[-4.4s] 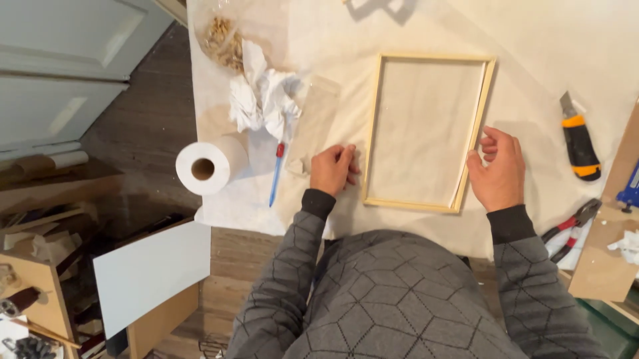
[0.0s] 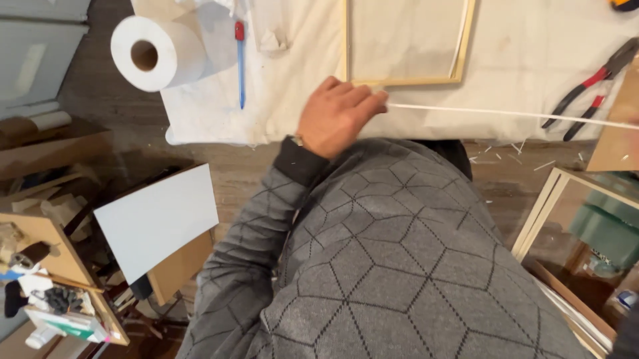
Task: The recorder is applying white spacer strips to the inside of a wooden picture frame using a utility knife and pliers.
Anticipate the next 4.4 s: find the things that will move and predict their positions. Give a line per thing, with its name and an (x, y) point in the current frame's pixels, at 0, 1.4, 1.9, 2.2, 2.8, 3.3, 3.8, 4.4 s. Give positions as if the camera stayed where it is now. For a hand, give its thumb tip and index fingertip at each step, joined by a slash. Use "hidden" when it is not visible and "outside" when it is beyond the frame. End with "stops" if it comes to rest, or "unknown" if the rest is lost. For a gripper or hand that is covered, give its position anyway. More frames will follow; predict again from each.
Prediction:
long thin white spacer strip: (509, 114) (424, 60) (418, 62) (417, 63) (417, 64) (468, 46) (433, 57) (426, 54)
left hand: (381, 108)/(380, 95) (330, 82)/(329, 54) (333, 81)/(337, 64) (329, 75)/(335, 67) (334, 78)/(341, 64) (336, 76)/(343, 62) (336, 79)/(333, 54) (336, 78)/(334, 52)

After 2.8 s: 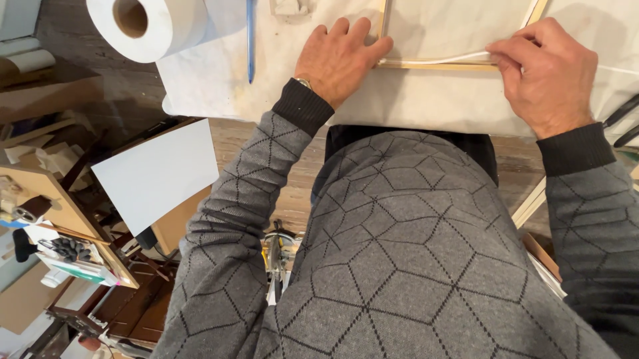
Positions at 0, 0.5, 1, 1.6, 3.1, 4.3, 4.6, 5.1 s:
long thin white spacer strip: (477, 54) (545, 36) (500, 47) (492, 42) (463, 39) (454, 46) stops
left hand: (370, 60)/(380, 42) (373, 57)/(384, 40) (373, 62)/(375, 33) (372, 60)/(376, 29) (369, 40)/(374, 29) (378, 60)/(372, 40) (379, 60)/(373, 41) (373, 57)/(370, 51)
right hand: (499, 58)/(495, 54) (572, 73)/(570, 64) (531, 59)/(528, 52) (528, 53)/(520, 44) (490, 49)/(484, 43) (479, 55)/(474, 49) (476, 54)/(473, 51) (479, 60)/(481, 52)

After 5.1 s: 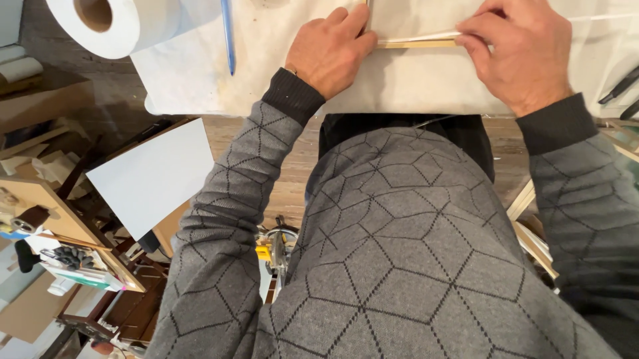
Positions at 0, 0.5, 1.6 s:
long thin white spacer strip: (449, 35) (514, 42) (561, 43)
left hand: (365, 50)/(361, 44) (380, 56)/(383, 45) (476, 55)/(485, 43)
right hand: (473, 48)/(475, 39) (542, 55)/(542, 52) unknown

